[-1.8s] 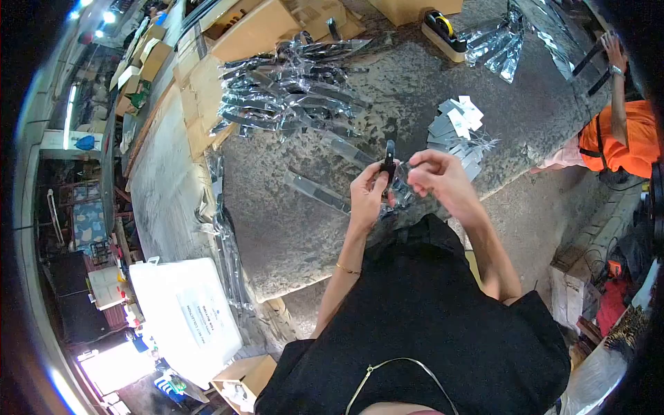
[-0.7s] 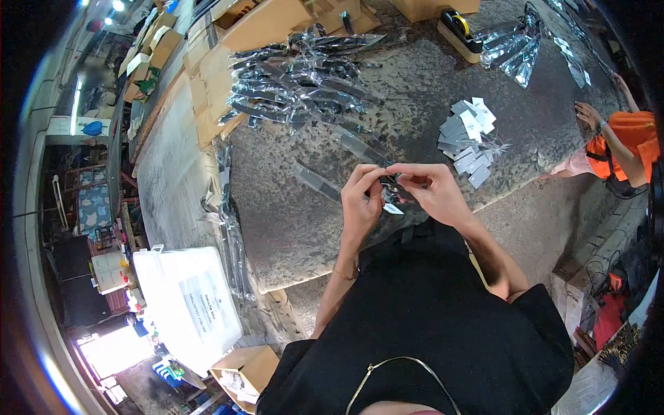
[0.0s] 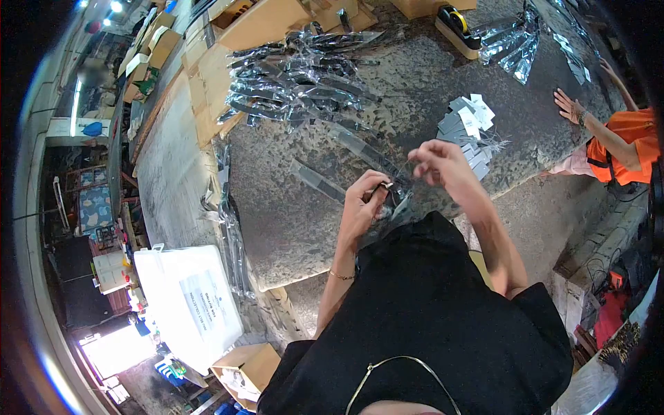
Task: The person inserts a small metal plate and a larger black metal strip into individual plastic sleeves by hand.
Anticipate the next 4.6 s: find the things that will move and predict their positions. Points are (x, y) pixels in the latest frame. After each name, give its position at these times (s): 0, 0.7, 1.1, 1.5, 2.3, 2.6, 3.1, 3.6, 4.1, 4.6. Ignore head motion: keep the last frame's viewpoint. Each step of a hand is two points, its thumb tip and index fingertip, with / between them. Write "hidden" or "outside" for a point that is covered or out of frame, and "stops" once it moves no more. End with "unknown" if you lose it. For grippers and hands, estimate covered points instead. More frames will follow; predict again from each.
black strap in clear plastic sleeve: (390, 193) (385, 189) (385, 187) (385, 190) (384, 186) (385, 187) (387, 187) (383, 188) (384, 190) (376, 182)
small grey rectangular tag: (400, 205) (406, 196) (402, 192) (403, 194) (405, 198) (404, 198) (406, 196) (402, 198) (398, 187) (394, 177)
left hand: (382, 189)/(390, 184) (387, 179)/(394, 180) (389, 180)/(394, 185) (389, 176)/(394, 184) (392, 182)/(396, 185) (394, 183)/(398, 182) (397, 185)/(401, 184) (395, 185)/(395, 186) (401, 193)/(397, 188) (389, 188)/(388, 181)
right hand: (418, 155)/(416, 159) (404, 174)/(402, 167) (406, 175)/(401, 169) (407, 178)/(399, 170) (412, 184)/(406, 176) (412, 185)/(408, 174) (412, 183)/(409, 176) (405, 184)/(400, 178) (402, 181)/(397, 171) (400, 191)/(393, 166)

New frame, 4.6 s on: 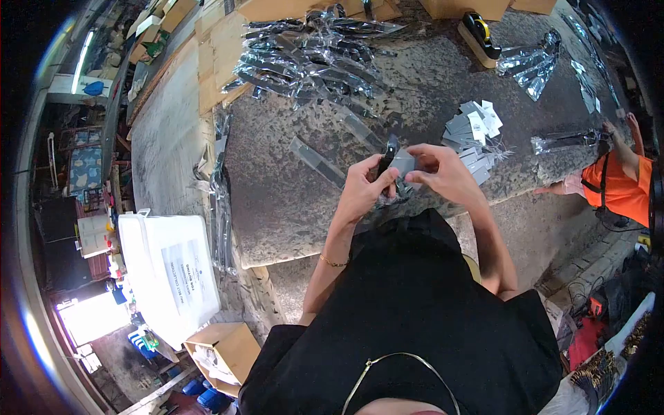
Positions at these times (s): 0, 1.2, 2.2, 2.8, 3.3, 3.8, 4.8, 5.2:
black strap in clear plastic sleeve: (385, 166) (403, 181) (396, 169) (391, 180) (393, 179) (394, 188) (393, 193) (395, 194)
small grey rectangular tag: (404, 164) (426, 133) (403, 127) (395, 146) (396, 139) (394, 154) (388, 165) (391, 164)
left hand: (397, 174)/(397, 168) (396, 207)/(392, 200) (402, 175)/(402, 162) (404, 189)/(392, 170) (392, 178)/(391, 172) (389, 177)/(391, 175) (390, 176)/(385, 167) (396, 176)/(388, 157)
right hand: (408, 179)/(404, 153) (423, 118)/(425, 115) (413, 125)/(417, 114) (403, 139)/(404, 125) (407, 134)/(410, 123) (402, 147)/(402, 135) (396, 161)/(395, 148) (400, 159)/(400, 151)

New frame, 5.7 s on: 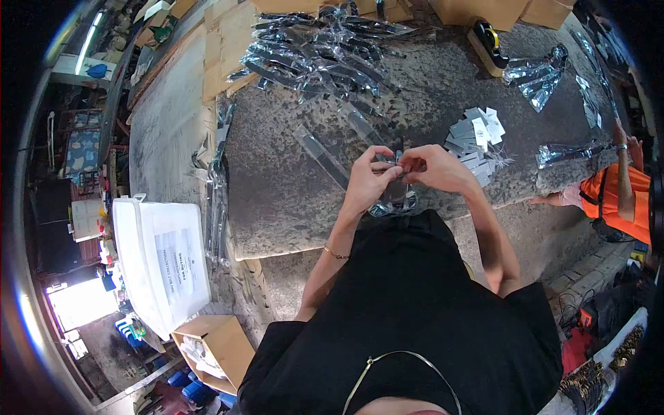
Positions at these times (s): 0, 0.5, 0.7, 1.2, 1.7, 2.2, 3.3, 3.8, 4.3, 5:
black strap in clear plastic sleeve: (405, 194) (406, 187) (407, 187) (406, 189) (408, 188) (405, 184) (404, 184) (404, 175) (393, 172) (368, 167)
small grey rectangular tag: (396, 181) (402, 168) (402, 166) (405, 183) (406, 179) (402, 174) hidden hidden hidden (378, 133)
left hand: (399, 169)/(392, 154) (406, 173)/(404, 163) (402, 172)/(405, 169) (407, 176)/(412, 177) (400, 166)/(409, 171) (397, 162)/(404, 169) (398, 173)/(405, 165) (401, 161)/(406, 156) (395, 151)/(399, 142) (376, 115)/(391, 112)
right hand: (407, 181)/(401, 167) (411, 160)/(410, 159) (410, 161)/(411, 157) (416, 177)/(416, 170) (413, 174)/(412, 164) (416, 157)/(416, 153) (415, 156)/(415, 151) (414, 143)/(413, 136) (409, 136)/(407, 124) (362, 86)/(368, 68)

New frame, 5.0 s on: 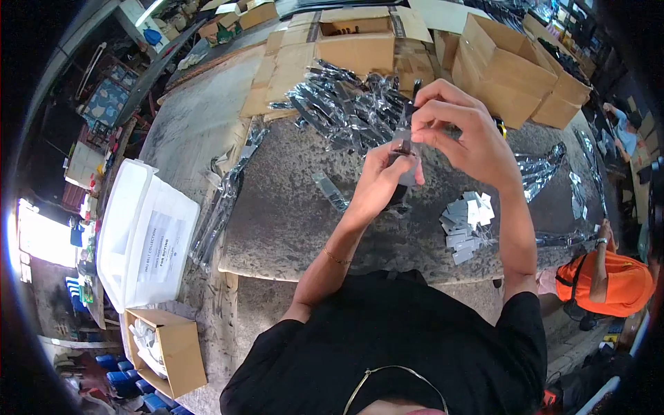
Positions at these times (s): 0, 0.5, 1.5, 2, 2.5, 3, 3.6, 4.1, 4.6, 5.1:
black strap in clear plastic sleeve: (400, 190) (375, 174) (321, 188) (253, 187) (173, 194) (145, 203) (154, 211) (201, 193) (211, 172) (193, 167)
small grey rectangular tag: (409, 173) (392, 141) (338, 141) (289, 139) (221, 148) (193, 147) (213, 172) (255, 152) (263, 136) (257, 44)
left hand: (411, 160)/(420, 162) (394, 122)/(403, 122) (315, 94)/(332, 102) (250, 114)/(269, 113) (185, 130)/(200, 140) (162, 161)/(182, 169) (176, 153)/(188, 155) (211, 133)/(234, 135) (256, 147)/(276, 142) (230, 248)/(236, 244)
right hand: (419, 134)/(424, 125) (391, 75)/(390, 69) (290, 52)/(292, 47) (207, 68)/(203, 31) (150, 98)/(161, 102) (123, 86)/(132, 101) (147, 117)/(156, 117) (169, 88)/(176, 111) (213, 60)/(208, 82) outside

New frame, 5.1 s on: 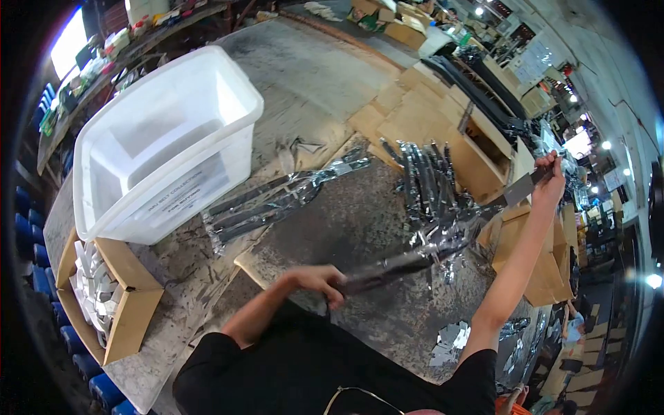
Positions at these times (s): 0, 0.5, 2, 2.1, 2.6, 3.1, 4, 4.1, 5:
black strap in clear plastic sleeve: (431, 252) (285, 196) (291, 188) stops
small grey rectangular tag: (519, 190) (340, 172) stops
black strap in clear plastic sleeve: hidden hidden (444, 323) (446, 326) (455, 322) (504, 324) (561, 307) (556, 300) (481, 318)
left hand: (340, 304)/(344, 301) (235, 216)/(230, 204) (434, 334)/(436, 335) (438, 337)/(438, 338) (440, 333)/(442, 323) (486, 323)/(496, 298) (584, 277)/(586, 242) (604, 268)/(604, 245) (485, 320)/(477, 318)
right hand: (556, 156)/(549, 150) (373, 174)/(376, 177) (457, 338)/(458, 334) (460, 335)/(462, 331) (489, 303)/(484, 305) (528, 301)/(521, 306) (624, 262)/(626, 254) (617, 260)/(620, 253) (506, 296)/(507, 292)

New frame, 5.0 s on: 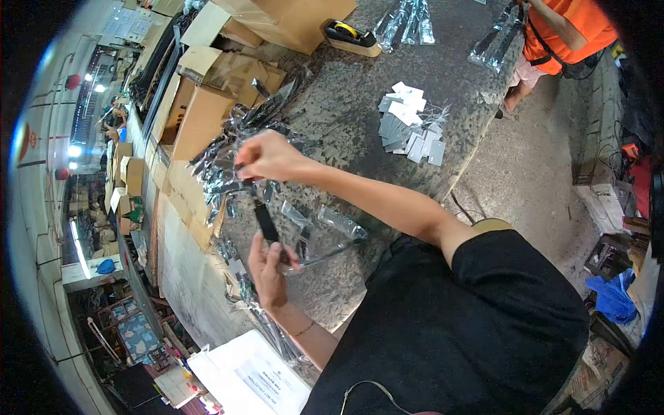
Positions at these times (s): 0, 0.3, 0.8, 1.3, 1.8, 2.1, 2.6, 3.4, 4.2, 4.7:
black strap in clear plastic sleeve: (272, 230) (299, 233) (274, 240) (268, 257) (277, 251) (291, 251) (316, 245) (324, 239) (331, 243) (329, 244)
small grey rectangular tag: hidden hidden (429, 165) (434, 182) (434, 182) (436, 182) (423, 168) hidden (332, 233) (337, 232)
left hand: (266, 238)/(275, 233) (294, 228)/(296, 217) (267, 233)/(265, 220) (261, 252)/(255, 238) (273, 250)/(264, 238) (284, 245)/(279, 230) (312, 240)/(308, 227) (325, 241)/(321, 230) (324, 238)/(323, 222) (324, 224)/(325, 218)
right hand: (241, 175)/(239, 167) (346, 159)/(348, 155) (438, 157)/(442, 159) (446, 161)/(453, 165) (446, 141)/(452, 139) (445, 140)/(452, 136) (436, 148)/(438, 142) (325, 235)/(322, 227) (342, 192)/(339, 193) (335, 219)/(328, 215)

